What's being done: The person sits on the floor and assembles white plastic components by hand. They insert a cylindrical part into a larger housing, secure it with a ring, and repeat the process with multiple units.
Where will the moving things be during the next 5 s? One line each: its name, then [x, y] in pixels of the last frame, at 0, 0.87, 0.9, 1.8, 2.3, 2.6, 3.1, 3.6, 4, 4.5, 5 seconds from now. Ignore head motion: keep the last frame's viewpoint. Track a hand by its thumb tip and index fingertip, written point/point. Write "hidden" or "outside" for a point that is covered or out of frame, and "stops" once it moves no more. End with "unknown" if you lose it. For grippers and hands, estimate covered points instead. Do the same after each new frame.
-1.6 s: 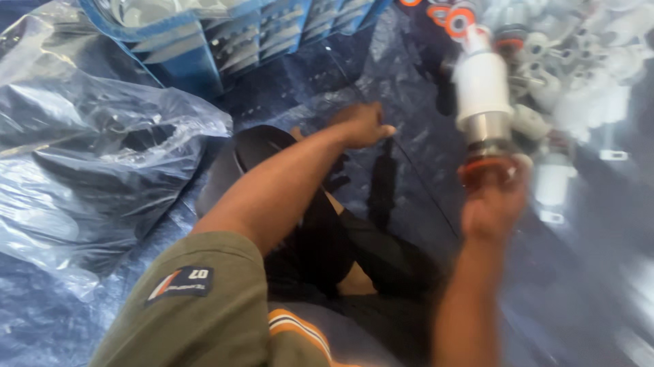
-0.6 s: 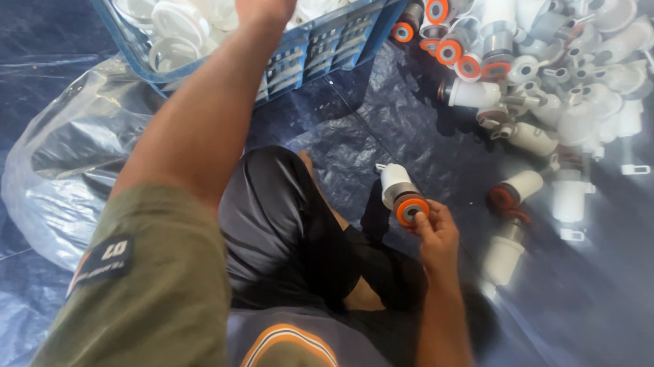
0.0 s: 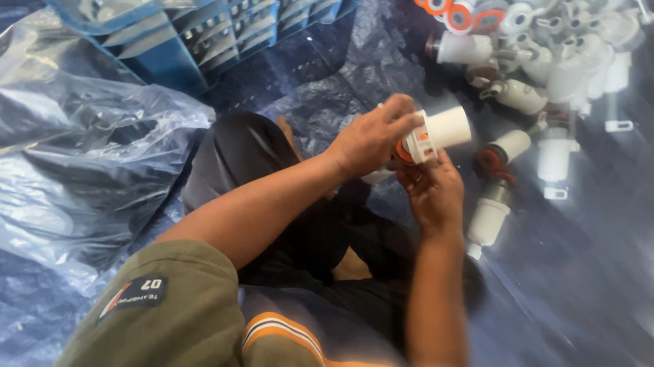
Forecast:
white cylindrical valve body with orange seal: [396, 159] hidden hidden [384, 136] [395, 131] [399, 127] [399, 121] [401, 127] [392, 127] [381, 128] [380, 130]
white slotted ring base with spout: [437, 133] [422, 170] [424, 172] [384, 178] [383, 169] [389, 166] [396, 157] [393, 165] [384, 177] [388, 178] [383, 180]
left hand: [402, 138]/[420, 119] [403, 172]/[410, 147] [403, 175]/[411, 146] [376, 176]/[382, 157] [378, 163]/[383, 145] [384, 158]/[388, 143] [385, 149]/[389, 139] [390, 159]/[392, 140] [383, 179]/[387, 158] [386, 175]/[391, 152] [389, 174]/[391, 157]
right hand: [431, 150]/[419, 138] [419, 182]/[422, 160] [418, 185]/[423, 159] [395, 178]/[399, 164] [385, 179]/[401, 164] [390, 173]/[406, 159] [393, 169]/[405, 154] [398, 172]/[408, 152] [397, 176]/[406, 156] [401, 172]/[400, 159] [396, 168]/[396, 162]

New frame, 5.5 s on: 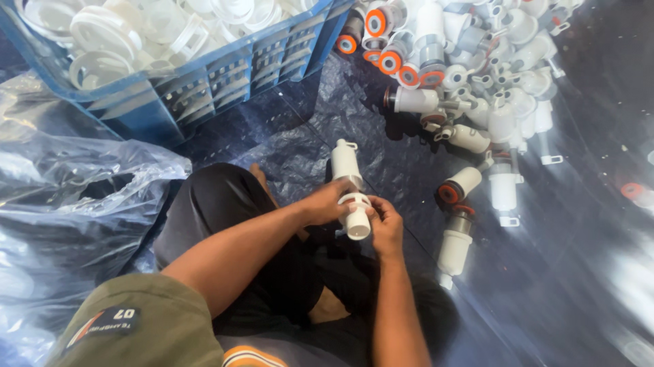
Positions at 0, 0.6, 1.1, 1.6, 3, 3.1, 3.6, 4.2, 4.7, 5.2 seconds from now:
white cylindrical valve body with orange seal: [346, 170] [374, 161] [383, 151] [376, 151] [359, 167] [356, 172] [360, 169] [337, 156] [350, 160] [350, 164]
left hand: [356, 208]/[357, 193] [358, 214]/[364, 197] [355, 205]/[363, 188] [359, 219]/[370, 197] [360, 206]/[360, 190] [360, 208]/[361, 192] [360, 201]/[358, 188] [346, 155]/[350, 165] [362, 175]/[357, 169] [366, 182]/[363, 180]
right hand: [365, 205]/[365, 198] [365, 211]/[372, 201] [370, 214]/[385, 195] [364, 211]/[378, 198] [363, 205]/[369, 197] [363, 206]/[369, 198] [370, 204]/[374, 196] [370, 209]/[367, 194] [354, 217]/[372, 201] [348, 214]/[376, 200]

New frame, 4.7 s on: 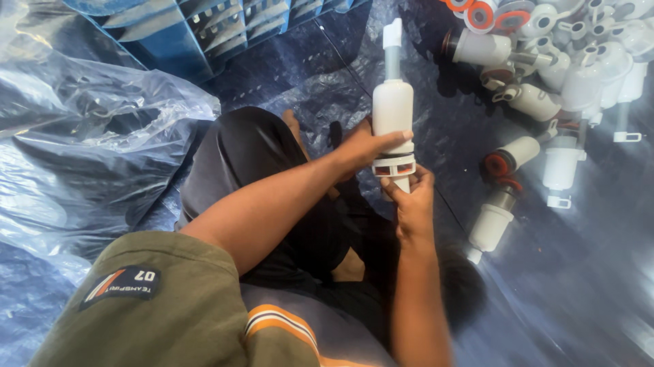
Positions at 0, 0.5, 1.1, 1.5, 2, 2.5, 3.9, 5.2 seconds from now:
white cylindrical valve body with orange seal: [392, 112] [392, 117] [401, 126] [423, 128] [382, 116] [368, 119] [426, 120] [424, 124]
white slotted ring base with spout: [396, 170] [400, 168] [400, 177] [405, 178] [392, 168] [390, 165] [412, 171] [397, 173]
left hand: [406, 131]/[399, 123] [410, 141]/[404, 137] [414, 163]/[410, 132] [418, 160]/[415, 122] [409, 133]/[385, 106] [399, 124]/[355, 121] [426, 142]/[419, 104] [425, 154]/[433, 108]
right hand: [387, 177]/[408, 162] [381, 173]/[414, 162] [373, 173]/[399, 170] [379, 182]/[387, 170] [375, 158]/[400, 163] [369, 155]/[396, 159] [390, 177]/[401, 163] [372, 177]/[381, 163]

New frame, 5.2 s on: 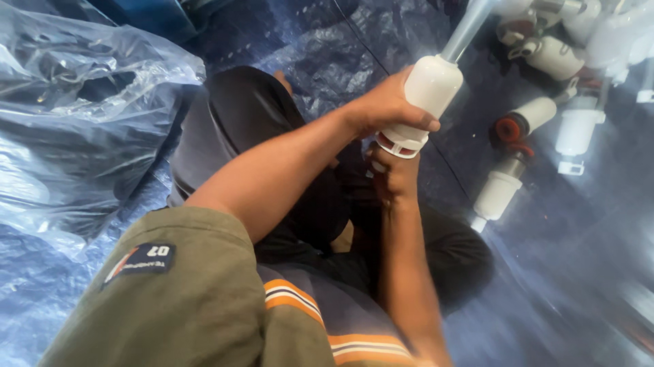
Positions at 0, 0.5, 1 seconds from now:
white cylindrical valve body with orange seal: [429, 92] [391, 93] [400, 96]
left hand: [431, 123]/[439, 73] [418, 86]/[400, 65] [423, 93]/[400, 57]
right hand: [372, 149]/[382, 134] [377, 132]/[402, 134] [371, 143]/[386, 137]

